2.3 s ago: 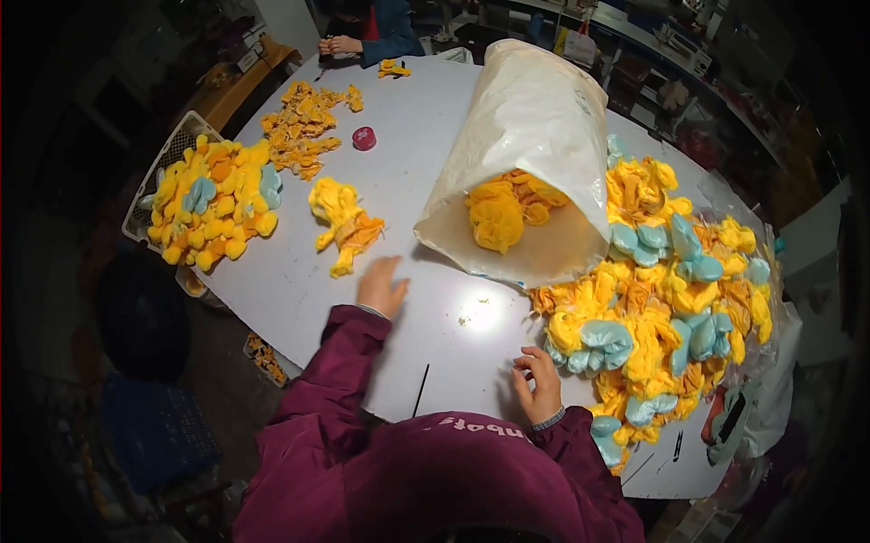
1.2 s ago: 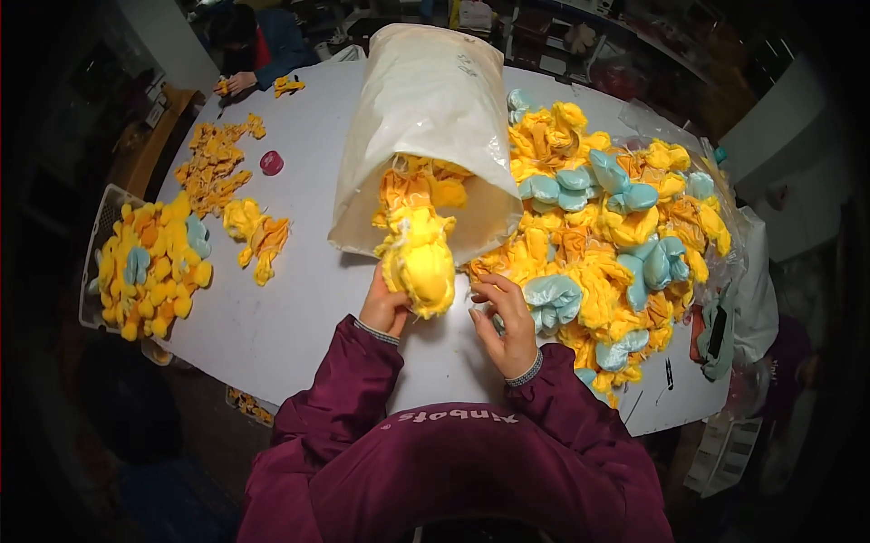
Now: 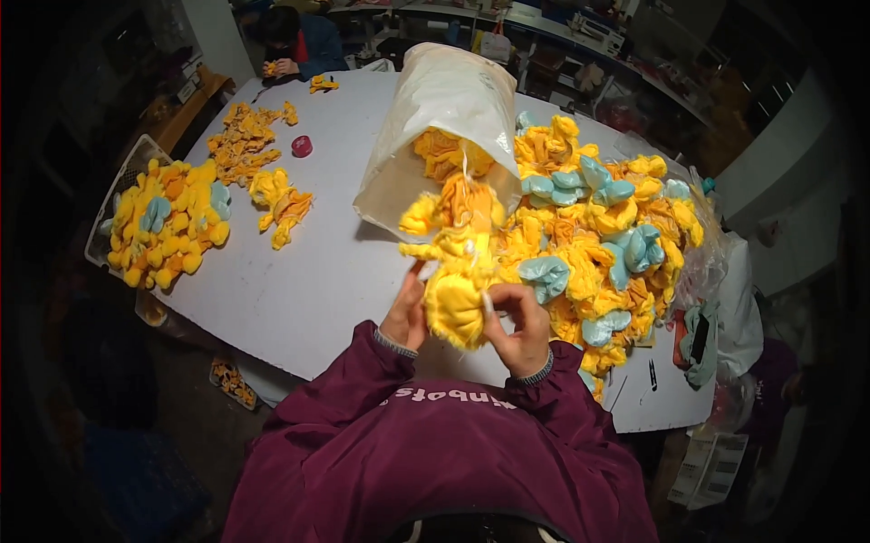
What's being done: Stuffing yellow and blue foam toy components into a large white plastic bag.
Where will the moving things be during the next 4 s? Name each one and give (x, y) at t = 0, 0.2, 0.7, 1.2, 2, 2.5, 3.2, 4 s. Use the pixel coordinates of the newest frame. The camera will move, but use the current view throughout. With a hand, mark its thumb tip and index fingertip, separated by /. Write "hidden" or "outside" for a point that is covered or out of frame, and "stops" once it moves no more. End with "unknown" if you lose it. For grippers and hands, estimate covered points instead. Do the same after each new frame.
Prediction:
yellow plush toy skin with blue parts: (459, 265) (462, 283) (477, 245) (491, 251) (496, 239) (477, 244) (487, 246) (515, 241)
left hand: (438, 298)/(437, 265) (448, 310)/(456, 285) (463, 313)/(450, 282) (467, 318)/(460, 286) (466, 296)/(469, 269) (459, 265)/(463, 246) (468, 260)/(480, 251) (479, 264)/(474, 251)
right hand: (491, 316)/(494, 298) (478, 330)/(474, 311) (485, 314)/(486, 299) (499, 315)/(500, 304) (488, 314)/(491, 295) (487, 292)/(487, 276) (481, 313)/(470, 301) (493, 286)/(483, 271)

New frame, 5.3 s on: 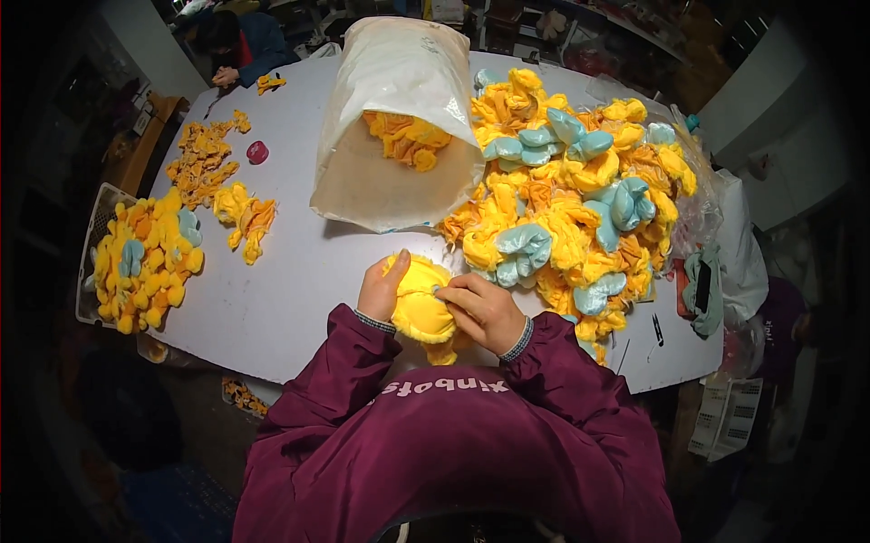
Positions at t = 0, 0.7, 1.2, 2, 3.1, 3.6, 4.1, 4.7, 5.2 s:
yellow plush toy skin with blue parts: (421, 307) (429, 334) (443, 349) (432, 312) (444, 309) (440, 335) (455, 339) (430, 320) (463, 324)
left hand: (402, 251)/(412, 265) (418, 281)/(441, 299) (432, 293)/(447, 308) (417, 295)/(417, 288) (429, 295)/(432, 287) (432, 304)/(431, 305) (419, 311)/(419, 328) (406, 278)/(420, 287) (426, 301)/(436, 302)
right hand: (456, 309)/(443, 293) (445, 321)/(437, 307) (449, 338)/(443, 332) (446, 310)/(443, 294) (455, 302)/(464, 296) (443, 335)/(431, 329) (487, 317)/(483, 290) (470, 293)/(473, 282) (522, 252)/(520, 249)

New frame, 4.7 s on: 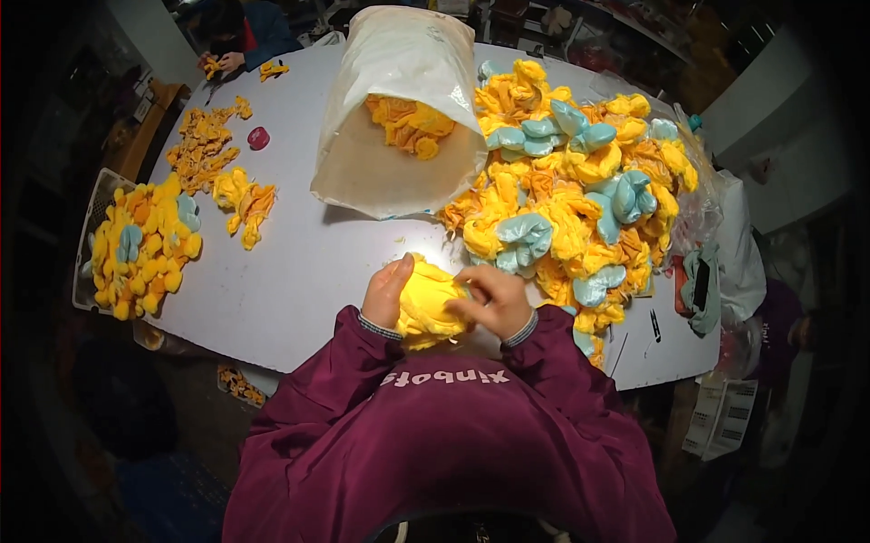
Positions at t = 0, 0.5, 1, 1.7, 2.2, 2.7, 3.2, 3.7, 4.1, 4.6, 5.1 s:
yellow plush toy skin with blue parts: (430, 304) (463, 310) (412, 297) (428, 315) (427, 294) (437, 306) (438, 295) (456, 311) (479, 328) (454, 284) (442, 285)
left hand: (407, 262)/(421, 271) (426, 285)/(436, 287) (404, 270)/(414, 271) (446, 299)/(437, 290) (432, 281)/(424, 264) (407, 273)/(406, 271) (410, 266)/(407, 264) (407, 267)/(405, 255) (479, 319)/(490, 298) (386, 293)/(375, 266) (337, 271)/(332, 261)
right hand: (471, 277)/(474, 266) (524, 238)/(522, 235) (455, 298)/(452, 290) (455, 323)/(453, 314) (439, 315)/(439, 304) (464, 300)/(455, 294) (458, 293)/(460, 275) (540, 256)/(538, 257) (482, 262)/(477, 262) (451, 292)/(446, 268) (448, 253)/(462, 216)

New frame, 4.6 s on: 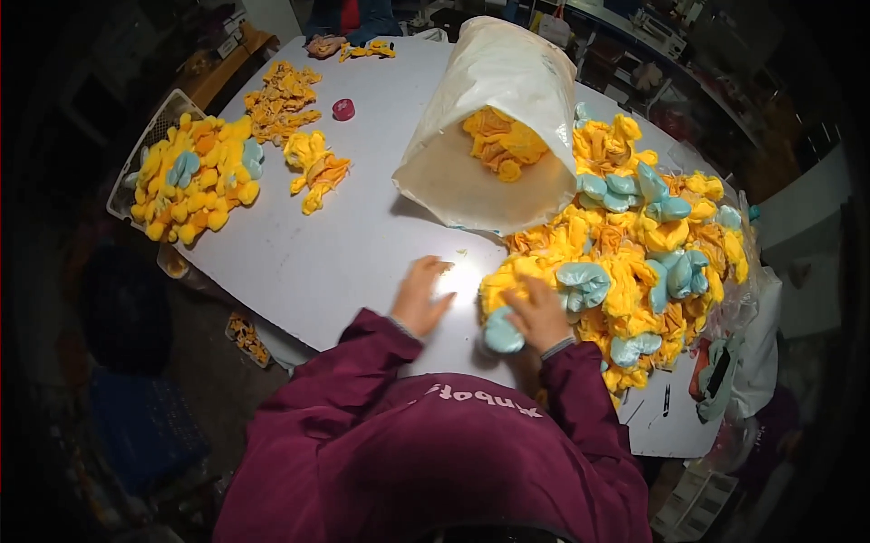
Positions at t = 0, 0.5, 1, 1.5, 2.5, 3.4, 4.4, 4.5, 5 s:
large white plastic bag: (495, 125) (495, 125) (509, 109) (531, 123) stops
yellow and orange plush toy skin: (315, 168) (315, 168) (315, 168) (315, 168) (315, 168) (360, 148) (678, 387) stops
left hand: (449, 297)/(448, 268) (400, 259)/(397, 248) (477, 177)/(468, 172) (548, 158)/(546, 142) (360, 275)/(360, 273) (394, 176)/(390, 157) (321, 345)/(323, 343) (297, 365)/(299, 364) (272, 367)/(273, 367)
right hand: (509, 313)/(512, 289) (519, 276)/(543, 245) (606, 159)/(608, 151) (631, 170)/(632, 165) (565, 390)/(564, 368) (542, 295)/(558, 271) (501, 471)/(500, 471) (469, 465)/(469, 465) (438, 437)/(444, 439)

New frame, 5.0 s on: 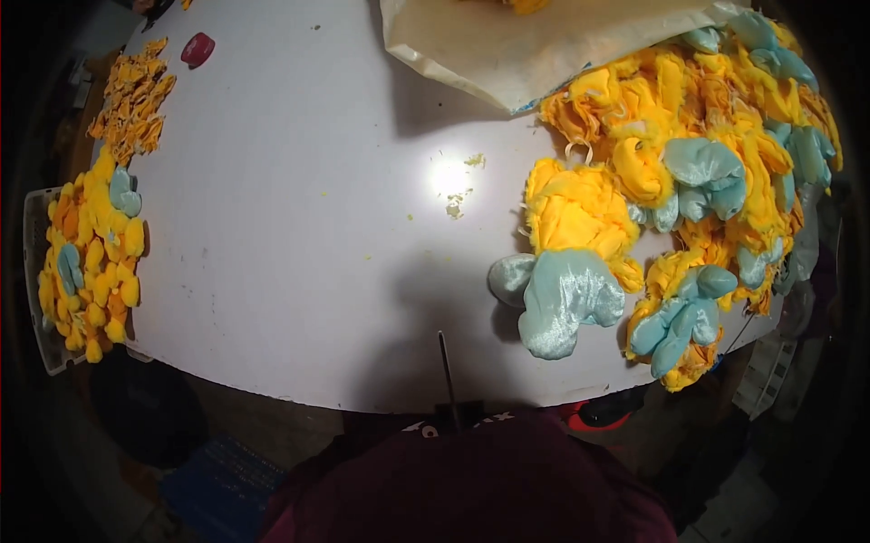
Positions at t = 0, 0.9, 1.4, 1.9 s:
yellow plush toy skin with blue parts: (572, 251) (572, 251) (545, 242) (426, 293)
left hand: (294, 438)/(297, 436) (281, 407)/(285, 406) (294, 453)/(295, 450) (328, 423)/(331, 420)
right hand: (517, 401)/(523, 398) (597, 394)/(595, 401) (534, 344)/(519, 349) (482, 322)/(473, 292)

